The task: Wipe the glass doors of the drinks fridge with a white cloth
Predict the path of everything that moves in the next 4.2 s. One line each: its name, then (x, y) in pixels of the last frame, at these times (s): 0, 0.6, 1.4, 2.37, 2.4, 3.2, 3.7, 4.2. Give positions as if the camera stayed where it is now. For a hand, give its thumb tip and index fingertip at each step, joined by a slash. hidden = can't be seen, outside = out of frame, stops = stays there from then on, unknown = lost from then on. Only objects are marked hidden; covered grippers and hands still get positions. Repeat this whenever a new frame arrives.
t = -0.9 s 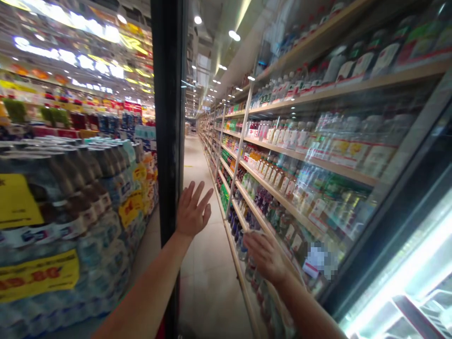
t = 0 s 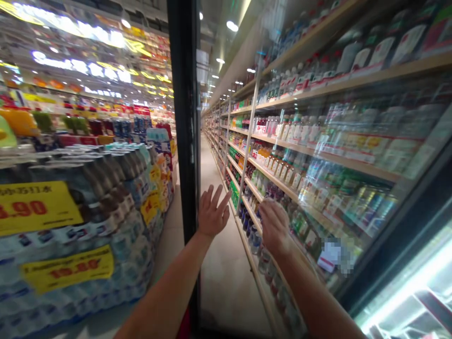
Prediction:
white cloth: (267, 204) (250, 176) (221, 165) (306, 159) (303, 160) (307, 185) (299, 196) (314, 207)
left hand: (225, 205)/(231, 192) (224, 208)/(231, 194) (224, 208)/(231, 196) (228, 200)/(233, 189) (229, 198)/(232, 185) (253, 122)/(260, 92) (253, 121)/(257, 90) (253, 122)/(256, 90)
right hand: (272, 212)/(266, 201) (248, 191)/(237, 179) (218, 178)/(209, 169) (300, 172)/(295, 156) (297, 173)/(293, 157) (300, 200)/(302, 181) (300, 206)/(300, 188) (310, 210)/(316, 191)

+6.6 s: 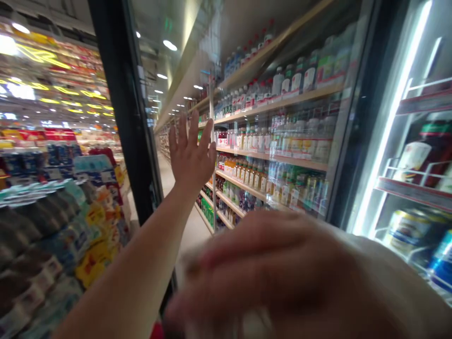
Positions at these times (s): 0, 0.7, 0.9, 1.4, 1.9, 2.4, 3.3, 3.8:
white cloth: (201, 278) (266, 147) (263, 149) (298, 128) (223, 137) (199, 105) (190, 84) (219, 103)
left hand: (215, 144)/(213, 119) (213, 145)/(213, 119) (212, 146)/(214, 118) (213, 146)/(213, 117) (228, 166)/(234, 140) (204, 116)/(202, 91) (201, 108)/(200, 88) (222, 120)/(222, 105)
right hand: (249, 281)/(200, 272) (269, 162)/(258, 142) (268, 162)/(253, 149) (294, 139)/(295, 119) (238, 144)/(244, 118) (272, 156)/(267, 135) stops

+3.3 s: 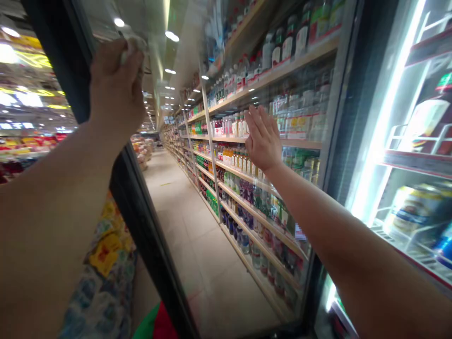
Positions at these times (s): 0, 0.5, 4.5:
white cloth: (132, 50) (176, 73) (179, 95)
left hand: (151, 80)/(151, 57) (182, 95)/(185, 77) (186, 123)/(198, 102)

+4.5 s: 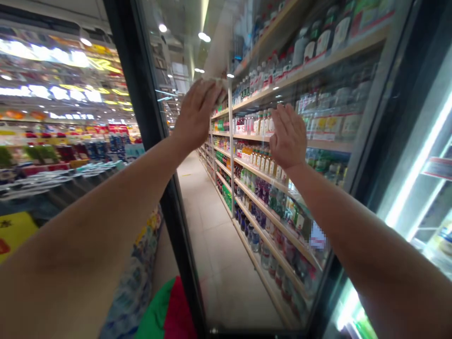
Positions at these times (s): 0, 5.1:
left hand: (217, 117)/(230, 98) (197, 120)/(194, 89)
right hand: (275, 136)/(270, 111) (305, 78)/(324, 61)

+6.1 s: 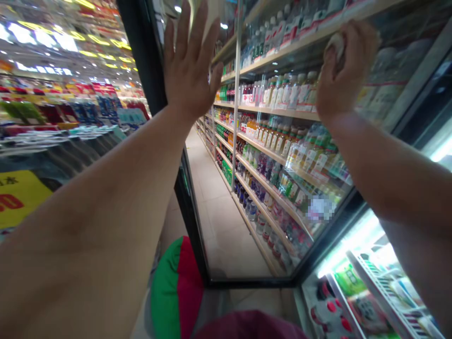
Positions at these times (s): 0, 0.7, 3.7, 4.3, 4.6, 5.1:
white cloth: (344, 43) (383, 26) (264, 16) (298, 1) (277, 46) (302, 7)
right hand: (339, 38)/(346, 15) (358, 33)/(374, 8) (266, 33)/outside (285, 25)/outside (276, 44)/(269, 19) (293, 29)/(291, 5)

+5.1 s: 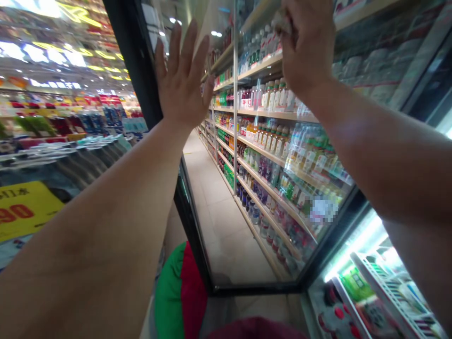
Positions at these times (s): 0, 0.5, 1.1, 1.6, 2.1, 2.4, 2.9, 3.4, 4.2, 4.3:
white cloth: (287, 21) (332, 2) (283, 59) (268, 69) (285, 47) (257, 86) (266, 51) (259, 49) (260, 47) (249, 69)
left hand: (211, 85)/(208, 36) (209, 84)/(208, 37) (209, 84)/(207, 38) (211, 81)/(209, 36) (214, 81)/(211, 36) (203, 76)/(192, 29) stops
right hand: (281, 41)/(277, 20) (311, 33)/outside (282, 62)/(271, 46) (265, 78)/(253, 72) (277, 67)/(268, 55) (256, 101)/(242, 90) (263, 71)/(247, 46) (259, 64)/(249, 40) (258, 61)/(243, 35) (254, 69)/(237, 49)

